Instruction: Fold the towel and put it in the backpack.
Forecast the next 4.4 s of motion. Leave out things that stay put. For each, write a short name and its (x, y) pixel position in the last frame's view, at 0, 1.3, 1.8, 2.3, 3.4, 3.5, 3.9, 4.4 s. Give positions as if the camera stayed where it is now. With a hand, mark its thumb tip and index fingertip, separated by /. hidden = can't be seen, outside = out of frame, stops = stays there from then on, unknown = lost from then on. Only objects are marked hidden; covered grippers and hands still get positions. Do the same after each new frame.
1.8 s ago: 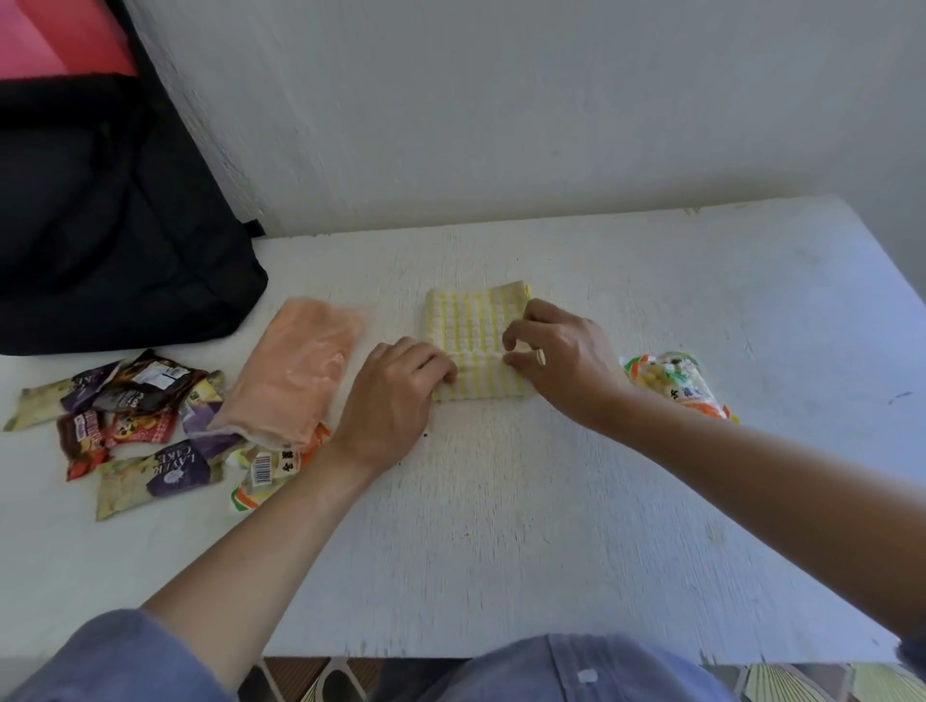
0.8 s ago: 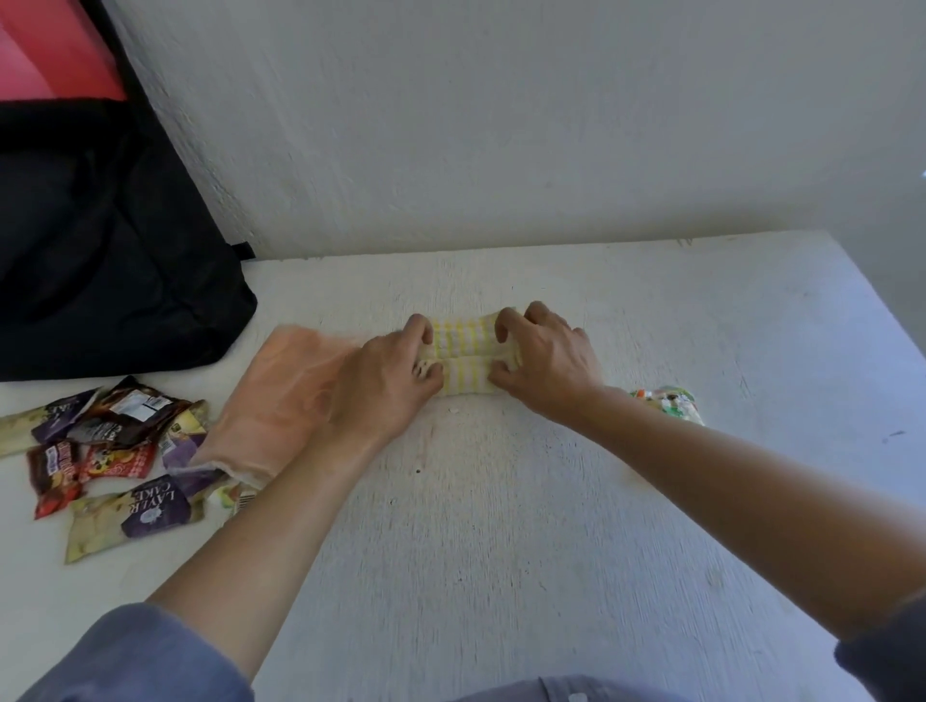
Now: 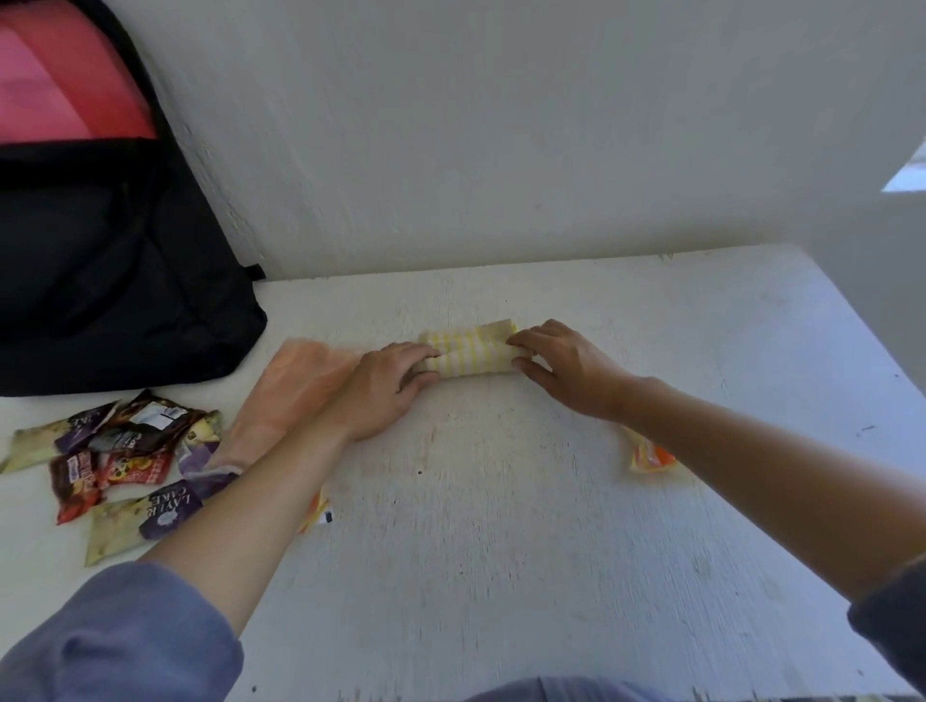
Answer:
yellow striped towel: (473, 352) (473, 363) (306, 261) outside (43, 55) (23, 20) (27, 46) outside
black backpack: (109, 239) (109, 239) (109, 239) (109, 239) (99, 252) (114, 251) (109, 255) (142, 257)
left hand: (436, 372)/(437, 354) (440, 348)/(429, 341) (243, 243)/(248, 245) outside (45, 134)/(53, 99) (63, 174)/(87, 155) (21, 185)/(64, 163) outside
right hand: (519, 359)/(515, 344) (511, 345)/(494, 329) (365, 243)/(346, 247) outside (32, 18)/outside outside (27, 25)/outside outside

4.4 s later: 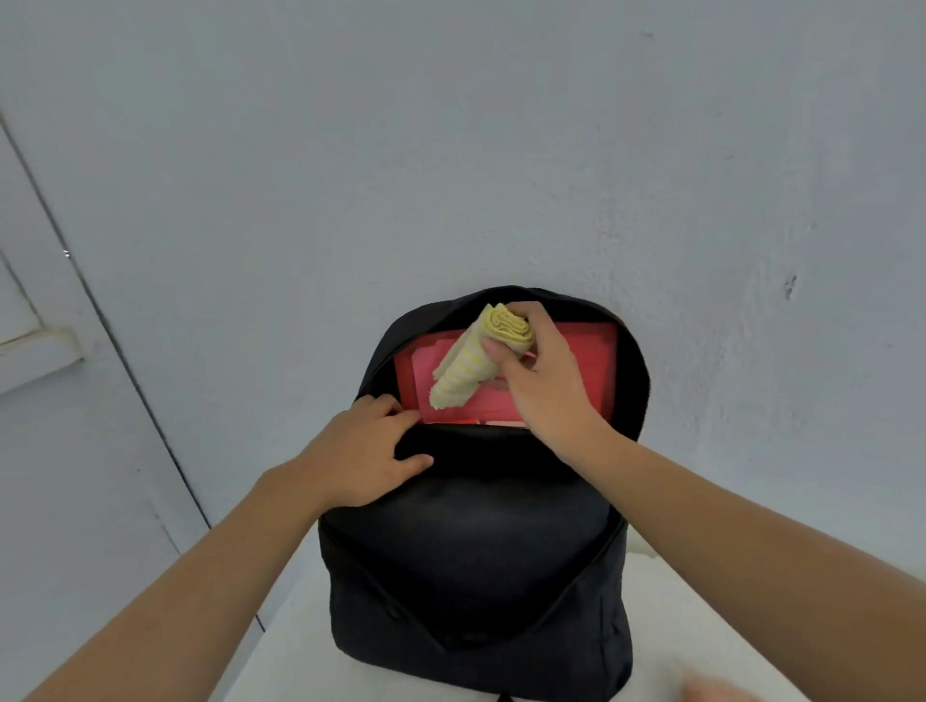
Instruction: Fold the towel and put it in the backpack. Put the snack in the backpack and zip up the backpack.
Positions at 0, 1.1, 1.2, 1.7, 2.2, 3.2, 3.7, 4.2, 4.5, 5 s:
yellow striped towel: (479, 355) (438, 415) (437, 414) (425, 419) (430, 416) (424, 423) hidden hidden hidden hidden
black backpack: (485, 499) (480, 501) (481, 501) (482, 498) (480, 499) (488, 522) (481, 492) (482, 491) (480, 494) (485, 511)
left hand: (432, 453)/(425, 407) (409, 443)/(411, 449) (420, 464)/(410, 442) (410, 428)/(413, 399) (391, 421)/(390, 400) (328, 425)/(319, 456) (368, 293)/(357, 307) (403, 336)/(412, 325) (381, 325)/(393, 328) (561, 322)/(558, 315)
right hand: (487, 338)/(491, 316) (433, 431)/(427, 410) (430, 428)/(434, 395) (445, 403)/(427, 406) (439, 423)/(438, 402) (380, 476)/(373, 473) (347, 306)/(382, 291) (403, 310)/(410, 319) (472, 271)/(485, 288) (596, 297)/(608, 335)

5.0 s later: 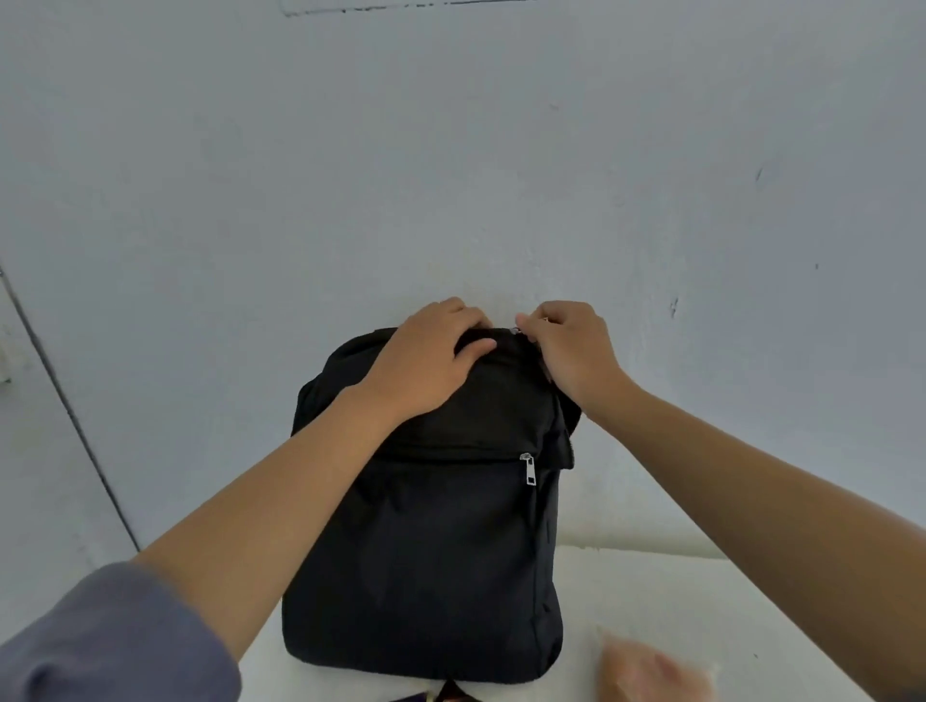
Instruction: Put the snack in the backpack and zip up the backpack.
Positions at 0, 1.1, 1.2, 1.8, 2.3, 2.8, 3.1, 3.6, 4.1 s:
black backpack: (430, 504) (538, 472) (537, 476) (532, 463) (523, 459) (530, 459) (541, 468) (538, 478) (545, 471)
left hand: (492, 336)/(491, 331) (613, 292)/(613, 293) (609, 308)/(616, 292) (647, 439)/(616, 435) (631, 435)/(598, 444) (588, 411)/(577, 419) (521, 404)/(510, 420) (397, 427)/(388, 448) outside/(391, 685)
right hand: (520, 315)/(529, 346) (690, 453)/(684, 447) (684, 464)/(696, 460) (660, 460)/(630, 434) (661, 428)/(650, 416) (623, 430)/(645, 383) (641, 427)/(634, 423) (580, 465)/(562, 442) outside/(470, 688)

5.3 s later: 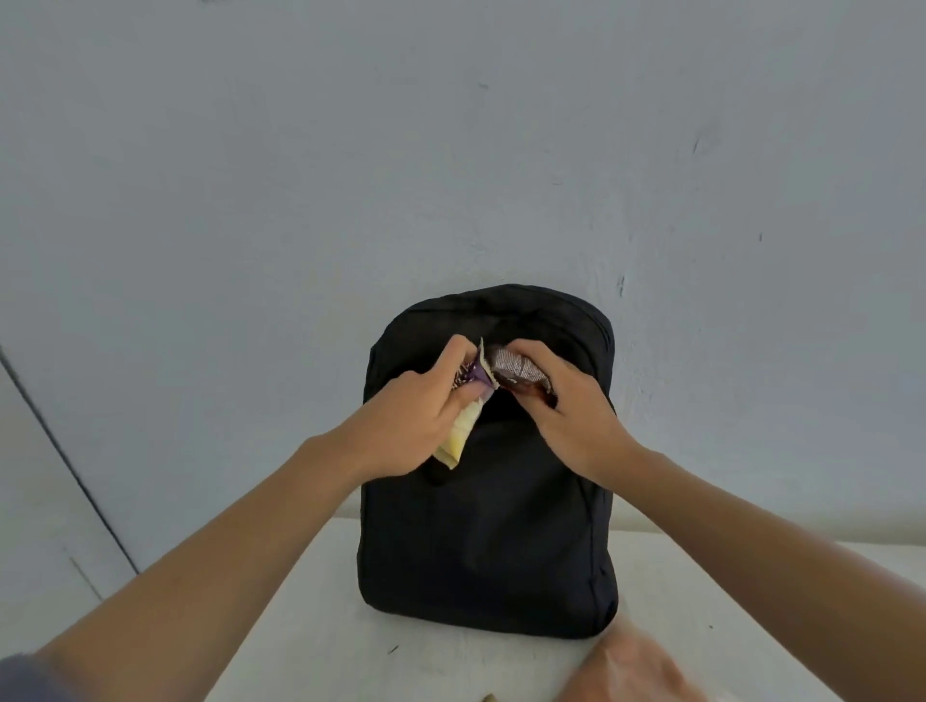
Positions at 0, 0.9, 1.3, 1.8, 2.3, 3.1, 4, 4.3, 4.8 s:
dark brown snack packet: (521, 372) (523, 418) hidden hidden hidden hidden hidden hidden hidden
small red cartoon snack packet: outside outside outside outside outside (474, 416) hidden hidden hidden
yellow and purple layer cake packet: outside outside outside outside outside (525, 364) hidden hidden hidden
left hand: (482, 381)/(477, 373) (492, 438)/(443, 458) (459, 459)/(446, 471) outside/(439, 695) outside (494, 421)/(495, 418) (456, 446)/(453, 438) (386, 606)/(401, 605) outside
right hand: (511, 389)/(502, 344) (547, 427)/(532, 420) (486, 443)/(529, 491) (475, 670)/(480, 664) outside/(495, 693) (512, 377)/(536, 347) (486, 438)/(517, 470) (493, 588)/(490, 595) outside

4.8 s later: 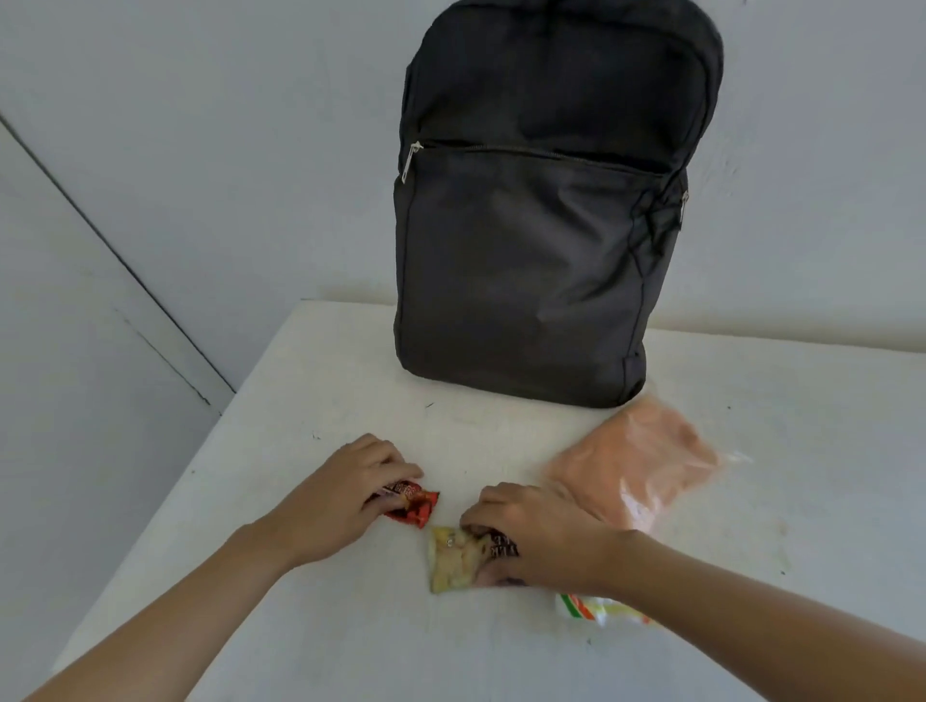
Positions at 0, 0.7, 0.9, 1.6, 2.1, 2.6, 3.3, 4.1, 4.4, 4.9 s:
black backpack: (543, 203) (543, 203) (543, 203) (538, 232) (529, 237) (518, 218) stops
red chocolate wafer packet: (407, 501) outside outside hidden hidden hidden hidden hidden hidden hidden
yellow and purple layer cake packet: (477, 557) (657, 146) (670, 18) (563, 203) hidden hidden hidden hidden hidden hidden
clear and orange snack pouch: hidden hidden hidden hidden hidden outside outside (877, 569) (716, 528) (714, 348)
clear and orange snack pouch: (596, 608) (596, 608) (596, 608) (596, 608) (596, 608) (596, 608) (596, 608) (626, 588) (557, 577) (485, 356)
left hand: (404, 497)/(423, 474) (469, 183)/(484, 172) (502, 32)/(536, 8) (527, 205)/(538, 216) (529, 226)/(544, 212) (696, 315)/(724, 310) (895, 518)/(897, 517) (662, 617)/(640, 542) (589, 606)/(566, 528) (523, 377)/(499, 301)
right hand: (475, 568)/(462, 526) (650, 131)/(664, 102) (676, 12)/outside (558, 199)/(599, 238) (586, 223)/(566, 229) (835, 287)/(818, 293) outside (740, 543)/(708, 512) (636, 517)/(611, 486) (605, 315)/(592, 305)

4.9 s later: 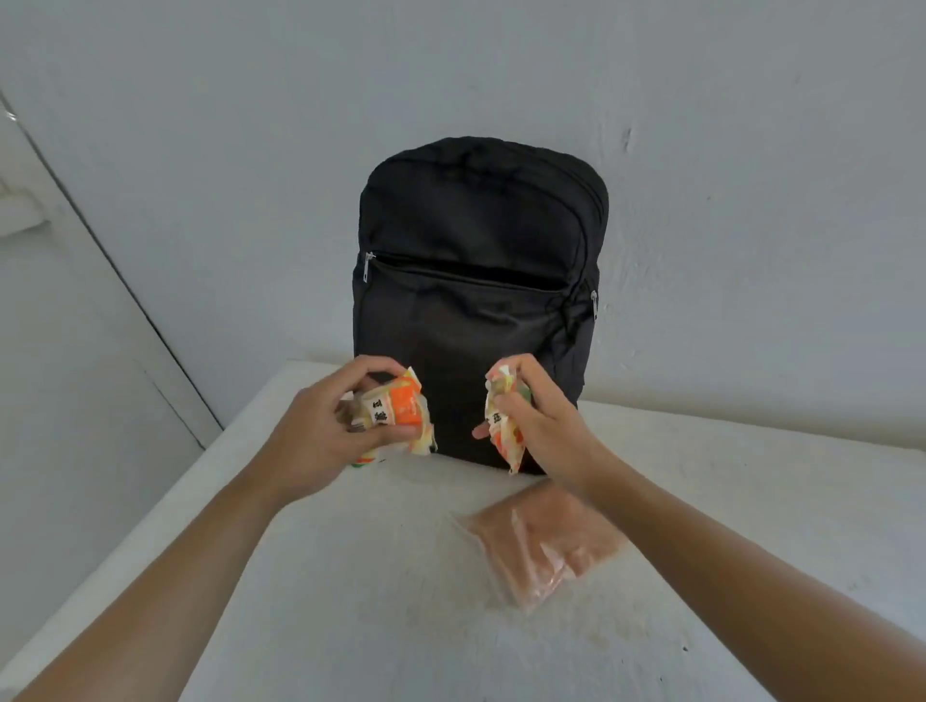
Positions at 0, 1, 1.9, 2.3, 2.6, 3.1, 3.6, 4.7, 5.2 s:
black backpack: (477, 307) (475, 331) (474, 325) (474, 327) (476, 328) (477, 330) (481, 336) (475, 326) (464, 322)
clear and orange snack pouch: (506, 415) (470, 236) hidden hidden hidden hidden hidden hidden hidden
clear and orange snack pouch: (391, 415) (441, 287) hidden hidden hidden hidden hidden hidden hidden
left hand: (417, 435)/(407, 371) (426, 290)/(465, 283) (444, 297)/(438, 305) (444, 336)/(440, 321) (441, 305)/(433, 286) (450, 314)/(449, 302) (466, 313)/(455, 333) (571, 315)/(540, 339) (554, 298)/(551, 282)
right hand: (500, 388)/(488, 378) (517, 283)/(495, 241) (456, 326)/(471, 326) (449, 334)/(493, 338) (459, 337)/(471, 314) (457, 326)/(492, 330) (482, 373)/(509, 347) (541, 411)/(572, 396) (545, 395)/(563, 387)

